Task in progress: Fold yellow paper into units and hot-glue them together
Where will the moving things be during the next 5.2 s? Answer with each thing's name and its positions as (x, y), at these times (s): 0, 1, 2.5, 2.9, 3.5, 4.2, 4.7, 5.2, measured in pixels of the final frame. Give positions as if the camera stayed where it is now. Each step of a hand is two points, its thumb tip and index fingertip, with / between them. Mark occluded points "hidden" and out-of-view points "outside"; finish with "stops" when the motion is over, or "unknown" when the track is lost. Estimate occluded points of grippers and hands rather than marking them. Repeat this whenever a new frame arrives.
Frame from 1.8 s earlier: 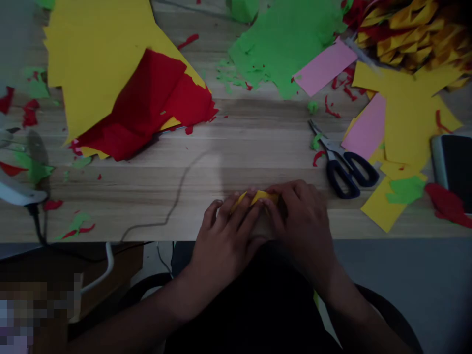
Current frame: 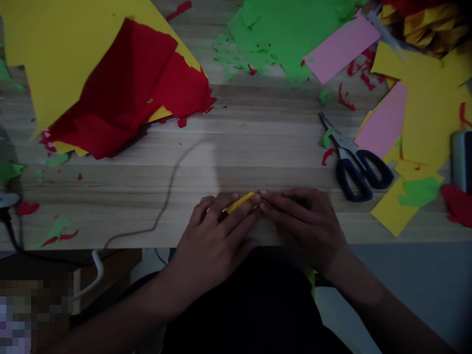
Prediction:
folded yellow paper: (242, 203) hidden (271, 174) (271, 174) (277, 178) (277, 174) (268, 176) (273, 163)
left hand: (253, 236)/(263, 207) (258, 197)/(258, 192) (267, 151)/(262, 131) (261, 148)/(256, 129) (276, 162)/(272, 144) (269, 154)/(264, 136) (272, 157)/(267, 143) (262, 148)/(255, 133)
right hand: (274, 217)/(259, 206) (264, 202)/(267, 196) (267, 166)/(267, 153) (267, 171)/(266, 158) (273, 168)/(273, 156) (277, 165)/(275, 153) (265, 174)/(263, 162) unknown

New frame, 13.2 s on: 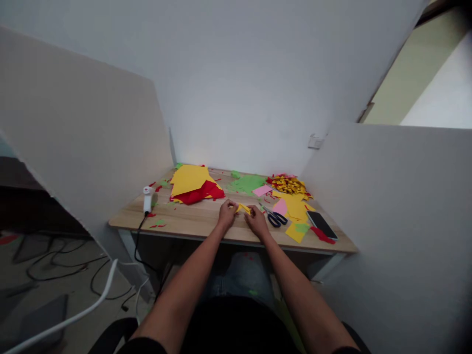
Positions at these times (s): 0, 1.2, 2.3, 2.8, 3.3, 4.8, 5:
left hand: (238, 201)/(237, 200) (244, 207)/(244, 206) (244, 205)/(244, 203) (240, 204)/(240, 203) (236, 200)/(236, 198) (243, 206)/(243, 203) (245, 207)/(246, 205)
right hand: (244, 210)/(246, 207) (247, 207)/(247, 204) (248, 208)/(248, 205) (244, 210)/(243, 207) (247, 209)/(246, 206) (250, 210)/(255, 199) (250, 211)/(256, 198)

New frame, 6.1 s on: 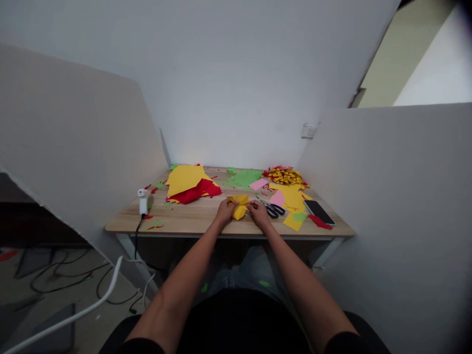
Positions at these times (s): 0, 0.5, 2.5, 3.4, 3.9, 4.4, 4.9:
folded yellow paper: (240, 206) (243, 205) (252, 213) (233, 257) (237, 242) (239, 209) (231, 207)
left hand: (238, 199)/(239, 199) (240, 201)/(240, 201) (242, 202)/(243, 203) (241, 267)/(244, 249) (239, 257)/(248, 262) (225, 203)/(221, 196) (233, 207)/(229, 204)

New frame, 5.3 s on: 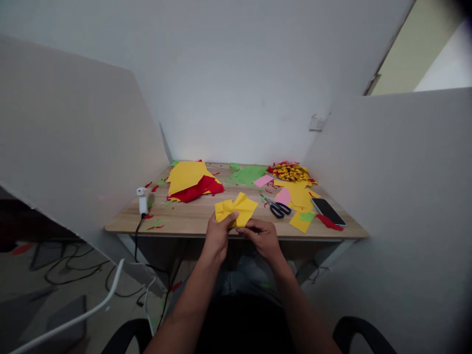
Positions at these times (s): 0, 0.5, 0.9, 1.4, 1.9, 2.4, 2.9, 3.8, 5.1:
folded yellow paper: (236, 210) (243, 214) (244, 219) (250, 222) (236, 213) (265, 233) (259, 228) (250, 208) (239, 217)
left hand: (239, 213)/(234, 206) (247, 219)/(241, 206) (250, 222)/(244, 207) (253, 225)/(249, 222) (241, 216)/(225, 204) (267, 238)/(264, 219) (262, 232)/(257, 214) (246, 220)/(254, 228) (245, 219)/(247, 216)
right hand: (238, 230)/(240, 233) (245, 230)/(242, 239) (248, 235)/(240, 237) (263, 233)/(257, 231) (245, 243)/(246, 249) (258, 250)/(252, 248) unknown

